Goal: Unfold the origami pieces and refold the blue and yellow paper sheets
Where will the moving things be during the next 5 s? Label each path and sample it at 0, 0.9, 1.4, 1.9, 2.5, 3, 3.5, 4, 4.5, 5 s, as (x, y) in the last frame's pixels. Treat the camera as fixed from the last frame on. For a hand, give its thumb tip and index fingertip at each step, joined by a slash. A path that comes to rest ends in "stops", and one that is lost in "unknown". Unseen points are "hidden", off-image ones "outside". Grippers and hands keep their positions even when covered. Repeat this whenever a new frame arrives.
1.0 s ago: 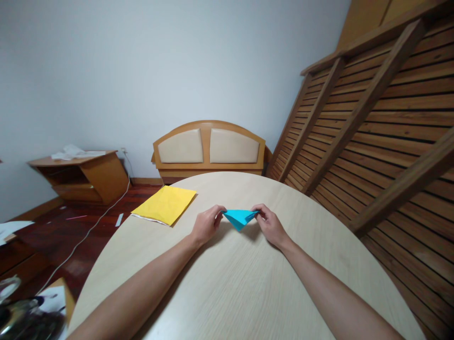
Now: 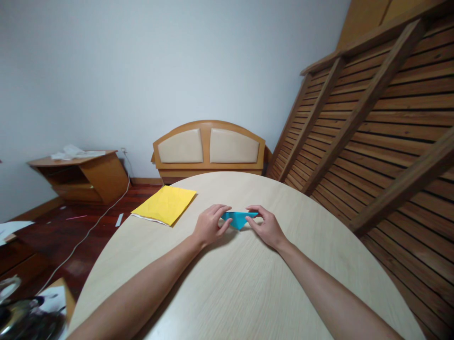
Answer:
blue origami paper: (239, 219) (237, 226) (236, 225) (237, 226) (239, 225) (240, 225) (243, 222) (247, 218) (247, 218) (241, 230)
left hand: (230, 220)/(232, 210) (234, 222)/(236, 223) (234, 222)/(235, 224) (235, 221)/(236, 224) (235, 221)/(235, 223) (234, 219)/(233, 222) (233, 218)/(229, 220) (229, 215)/(227, 218) (220, 208)/(222, 214) (236, 222)/(235, 224)
right hand: (247, 217)/(245, 211) (240, 222)/(239, 223) (241, 221)/(235, 223) (240, 222)/(238, 224) (241, 220)/(241, 218) (243, 218)/(242, 219) (248, 212)/(248, 216) (252, 208)/(253, 211) (253, 208)/(254, 211) (241, 219)/(242, 223)

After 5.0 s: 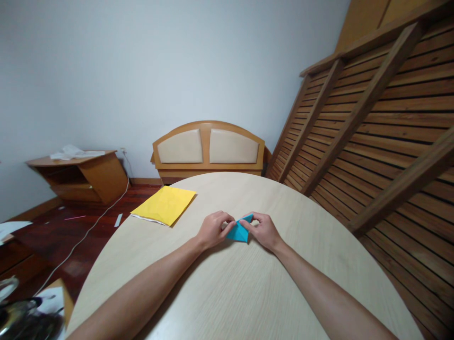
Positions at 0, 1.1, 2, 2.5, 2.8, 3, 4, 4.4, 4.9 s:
blue origami paper: (240, 230) (234, 224) (233, 221) (230, 218) (232, 220) (233, 222) (236, 224) stops
left hand: (235, 223)/(234, 225) (231, 216)/(231, 219) (232, 218)/(230, 217) (227, 215)/(226, 213) (230, 217)/(228, 214) (232, 218)/(230, 217) (237, 223)/(237, 219) stops
right hand: (240, 220)/(242, 224) (237, 225)/(236, 223) (242, 220)/(241, 212) (249, 215)/(250, 210) (243, 218)/(241, 219) (236, 225)/(233, 220) (236, 226)/(237, 208) stops

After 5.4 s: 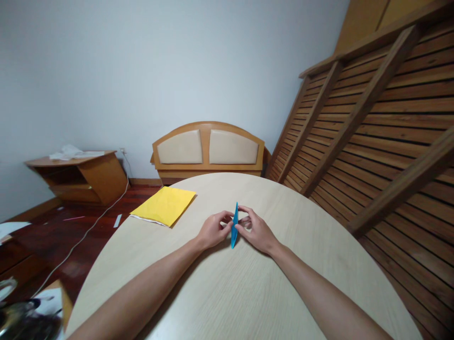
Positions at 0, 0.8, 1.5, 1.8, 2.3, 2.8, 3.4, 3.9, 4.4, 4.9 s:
blue origami paper: (235, 226) (235, 226) (231, 220) (231, 222) (232, 226) (234, 223) (237, 225) (239, 230) (243, 236) (239, 233)
left hand: (233, 224)/(236, 218) (233, 225)/(236, 218) (229, 216)/(234, 213) (229, 216)/(234, 214) (224, 219)/(234, 214) (225, 221)/(236, 217) (232, 219)/(234, 219) (234, 222)/(233, 221) (242, 227)/(239, 232) (237, 221)/(236, 225)
right hand: (237, 226)/(237, 208) (238, 227)/(237, 208) (242, 220)/(237, 213) (242, 220)/(236, 217) (242, 219)/(237, 215) (241, 218)/(239, 213) (242, 220)/(243, 215) (241, 218)/(241, 219) (241, 220)/(240, 222) (239, 220)/(236, 219)

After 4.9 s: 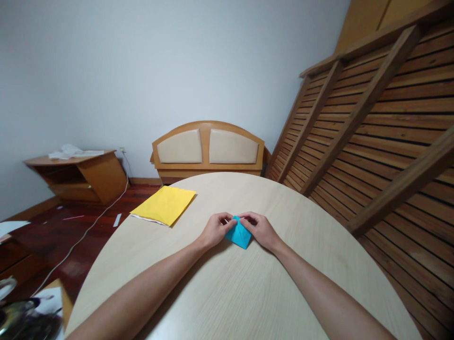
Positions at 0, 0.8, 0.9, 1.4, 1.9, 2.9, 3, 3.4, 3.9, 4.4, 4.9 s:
blue origami paper: (240, 232) (236, 227) (235, 226) (233, 223) (231, 229) (235, 226) stops
left hand: (238, 221)/(237, 224) (234, 216)/(234, 220) (233, 215)/(233, 219) (227, 213)/(226, 215) (227, 221)/(227, 222) (231, 233)/(236, 233) (231, 233)/(236, 231) (231, 232)/(235, 231) (235, 235)/(236, 228) (233, 233)/(235, 229) (236, 236)/(238, 226)
right hand: (240, 220)/(237, 219) (239, 221)/(238, 218) (239, 223)/(238, 216) (239, 223)/(240, 210) (237, 235)/(231, 235) (243, 232)/(235, 224) (244, 231)/(236, 225) (240, 234)/(233, 219) (238, 235)/(234, 218) stops

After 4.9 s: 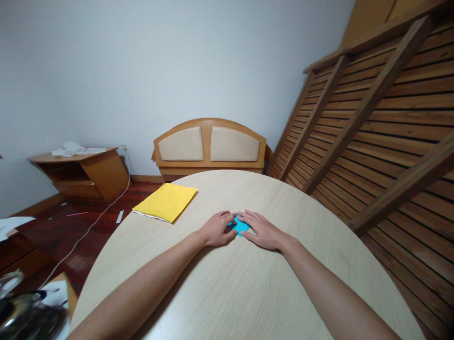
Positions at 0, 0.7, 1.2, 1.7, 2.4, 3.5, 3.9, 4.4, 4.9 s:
left hand: (237, 233)/(240, 223) (238, 233)/(243, 225) (238, 233)/(242, 224) (237, 230)/(243, 221) (236, 226)/(232, 216) (235, 231)/(238, 228) (235, 232)/(238, 229) stops
right hand: (241, 234)/(235, 216) (242, 232)/(237, 213) (251, 220)/(243, 213) (244, 230)/(237, 220) (240, 234)/(234, 220) (243, 237)/(237, 221) (242, 237)/(236, 219) (244, 237)/(235, 219) (246, 237)/(235, 218)

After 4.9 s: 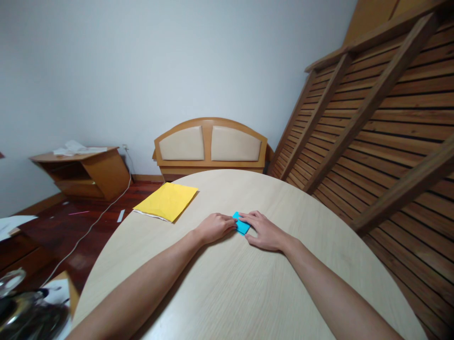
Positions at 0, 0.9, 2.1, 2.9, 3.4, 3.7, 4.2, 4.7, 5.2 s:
left hand: (236, 228)/(236, 231) (235, 228)/(237, 229) (233, 223)/(234, 225) (232, 222)/(237, 219) (231, 221)/(239, 221) (231, 224)/(241, 223) stops
right hand: (247, 236)/(235, 218) (244, 232)/(236, 222) (248, 224)/(240, 221) (245, 220)/(240, 220) (245, 220)/(239, 218) (245, 219)/(238, 215) (245, 221)/(238, 219) (245, 223)/(238, 222) (244, 225)/(238, 224)

